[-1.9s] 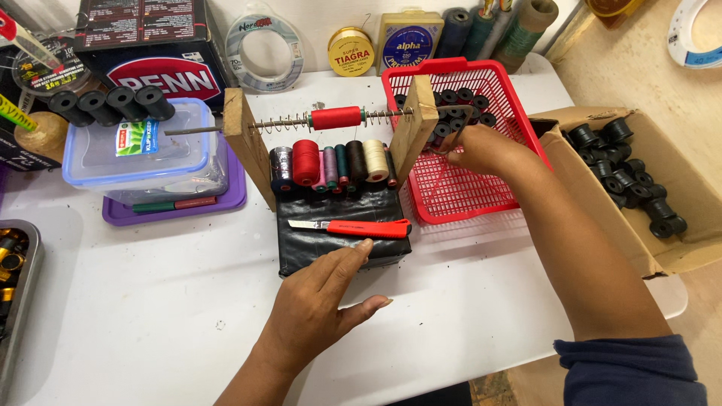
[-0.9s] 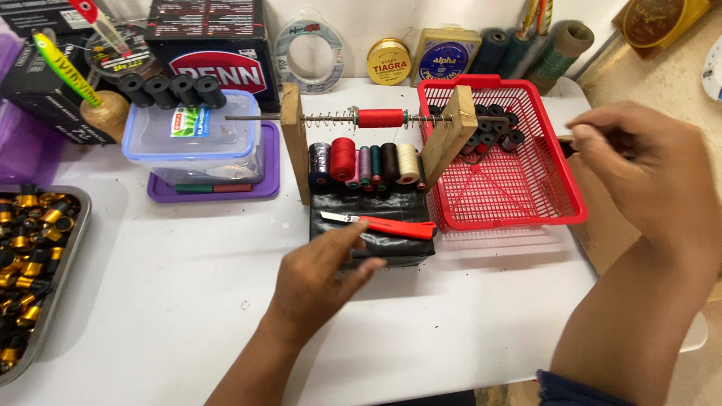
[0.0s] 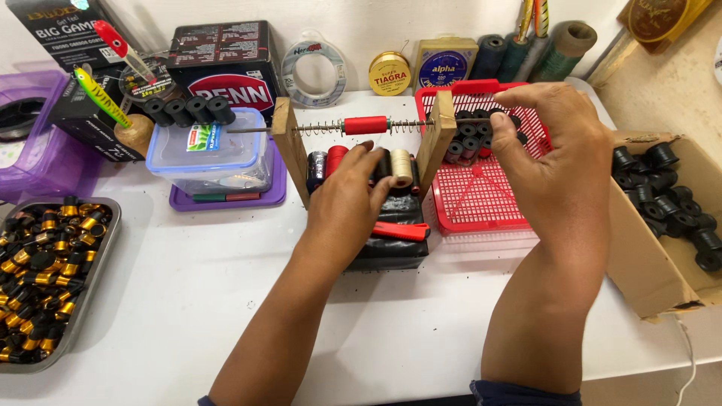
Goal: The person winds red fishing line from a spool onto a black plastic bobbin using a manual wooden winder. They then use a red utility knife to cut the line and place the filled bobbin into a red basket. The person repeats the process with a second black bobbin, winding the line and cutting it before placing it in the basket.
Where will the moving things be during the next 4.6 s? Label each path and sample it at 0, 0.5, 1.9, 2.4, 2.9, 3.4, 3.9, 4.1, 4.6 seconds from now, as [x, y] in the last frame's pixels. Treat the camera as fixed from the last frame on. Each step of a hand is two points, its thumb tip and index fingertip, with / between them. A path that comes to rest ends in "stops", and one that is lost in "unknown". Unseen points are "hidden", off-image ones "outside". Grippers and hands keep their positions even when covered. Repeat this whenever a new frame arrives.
left hand: [392, 179]/[380, 152] [380, 186]/[370, 155] [372, 191]/[370, 162] [360, 180]/[367, 165] [360, 182]/[377, 173] [357, 181]/[372, 175] [357, 184]/[373, 175] [355, 185]/[372, 179] [280, 166]/[286, 155]
right hand: [502, 114]/[495, 99] [404, 150]/[390, 122] [395, 140]/[384, 99] [397, 140]/[378, 97] [398, 146]/[385, 118] [400, 142]/[389, 122] [394, 142]/[380, 111] [394, 146]/[377, 107] [414, 139]/[392, 88]

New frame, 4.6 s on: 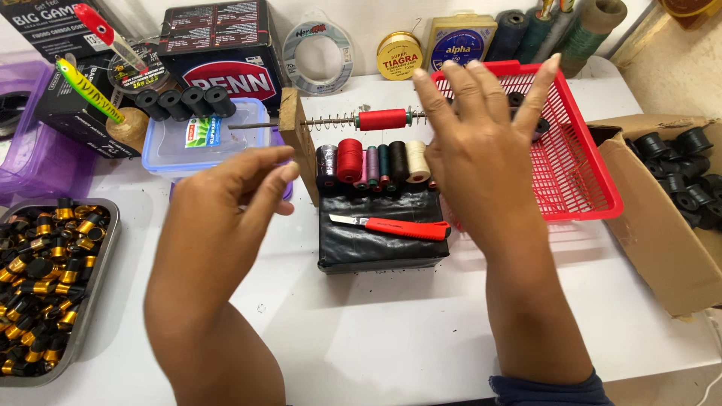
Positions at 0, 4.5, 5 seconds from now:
black plastic bobbin: [219, 100] [157, 132] [176, 168]
left hand: [290, 172]/[295, 157] [170, 133]/[142, 160] [195, 173]/[162, 198]

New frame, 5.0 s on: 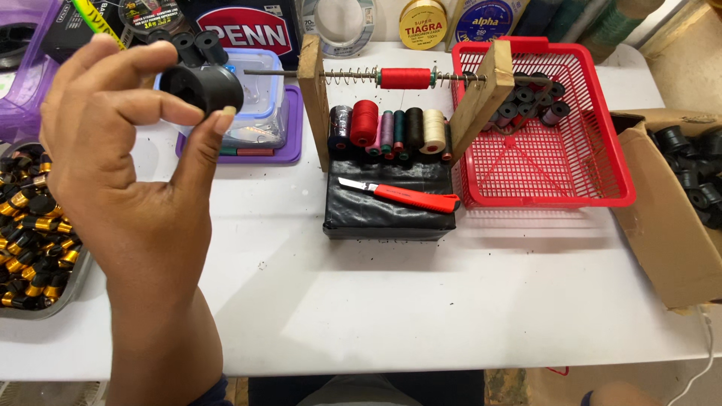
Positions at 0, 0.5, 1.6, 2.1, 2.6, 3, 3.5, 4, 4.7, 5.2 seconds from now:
black plastic bobbin: [203, 89] [369, 195] [372, 216] [357, 228] [340, 219] [384, 214] [396, 234] [393, 246] [393, 237] [399, 235]
left hand: [221, 99]/[187, 118] [369, 213]/[351, 213] [362, 207]/[381, 193] [381, 217]/[385, 224] [342, 202]/[356, 220] [370, 218]/[372, 176] [390, 231]/[396, 221] [381, 224]/[395, 238] [373, 219]/[392, 234] [398, 237]/[399, 228]

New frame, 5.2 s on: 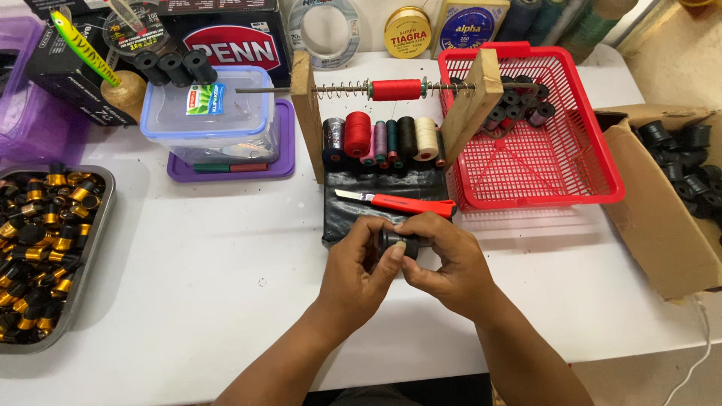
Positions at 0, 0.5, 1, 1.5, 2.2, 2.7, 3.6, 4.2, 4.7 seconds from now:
black plastic bobbin: [397, 242] [394, 246] [397, 241] [437, 204] [440, 202] [442, 200] [421, 216] [425, 219] [421, 224]
left hand: [396, 245]/[397, 235] [388, 241]/[393, 240] [390, 242]/[393, 228] [386, 190]/[390, 172] [381, 132]/[376, 119] [408, 154]/[410, 151] [422, 210]/[421, 211] [425, 217]/[425, 214] [418, 201]/[422, 208]
right hand: [400, 256]/[400, 227] [389, 257]/[391, 230] [392, 253]/[397, 226] [433, 218]/[443, 189] [441, 217]/[451, 194] [440, 210]/[446, 186] [417, 227]/[412, 201] [414, 228]/[417, 207] [414, 235]/[416, 211]

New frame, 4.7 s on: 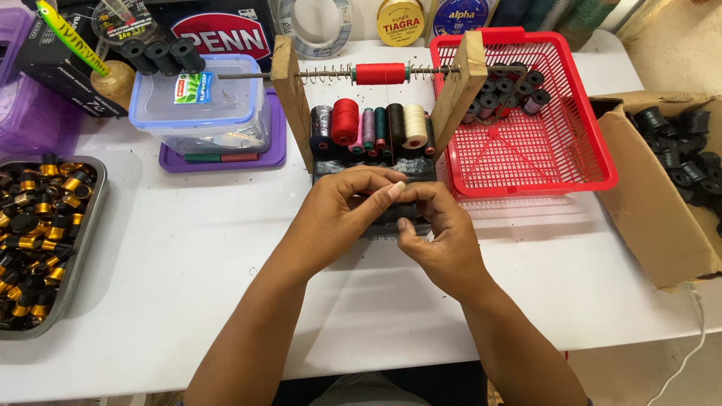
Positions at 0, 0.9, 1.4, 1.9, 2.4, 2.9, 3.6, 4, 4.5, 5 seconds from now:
black plastic bobbin: [406, 211] [384, 248] [400, 241] [403, 229] [389, 249] [468, 210] [450, 184] [417, 215] [392, 233] [439, 220]
left hand: [400, 187]/[405, 194] [382, 172]/[399, 144] [389, 180]/[392, 156] [393, 188]/[407, 167] [388, 181]/[400, 163] [411, 218]/[423, 187] [427, 238]/[439, 222] [395, 207]/[403, 201] [380, 187]/[388, 182] [403, 199]/[413, 194]
right hand: [400, 223]/[401, 198] [388, 261]/[391, 244] [407, 258]/[414, 238] [408, 241]/[409, 221] [395, 257]/[392, 238] [462, 223]/[491, 206] [450, 194]/[466, 173] [407, 222]/[410, 201] [397, 245]/[401, 224] [437, 231]/[460, 214]

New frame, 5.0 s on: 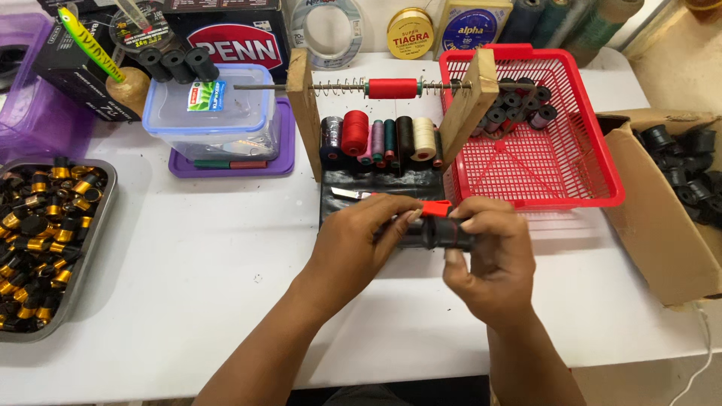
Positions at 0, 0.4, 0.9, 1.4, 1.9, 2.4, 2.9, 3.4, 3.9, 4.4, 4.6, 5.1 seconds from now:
black plastic bobbin: [449, 233] [473, 197] [433, 207] [402, 238] [404, 253] [466, 195] [440, 204] [421, 228] [408, 235] [405, 231] [409, 230] [415, 234]
left hand: [414, 212]/[424, 207] [445, 252]/[455, 238] [418, 238]/[421, 233] [390, 208]/[398, 206] [397, 204]/[404, 205] [435, 241]/[439, 235] [425, 243]/[428, 238] [403, 221]/[408, 218] [394, 212]/[397, 213] [394, 202]/[403, 211] [403, 205]/[413, 214] [408, 206]/[416, 215]
right hand: [447, 244]/[471, 228] [473, 207]/[496, 192] [432, 218]/[448, 199] [403, 249]/[408, 232] [409, 265]/[418, 247] [471, 207]/[488, 191] [440, 212]/[454, 194] [410, 232]/[418, 217] [403, 244]/[410, 228] [399, 240]/[411, 215] [389, 229]/[421, 197] [406, 210]/[421, 188]

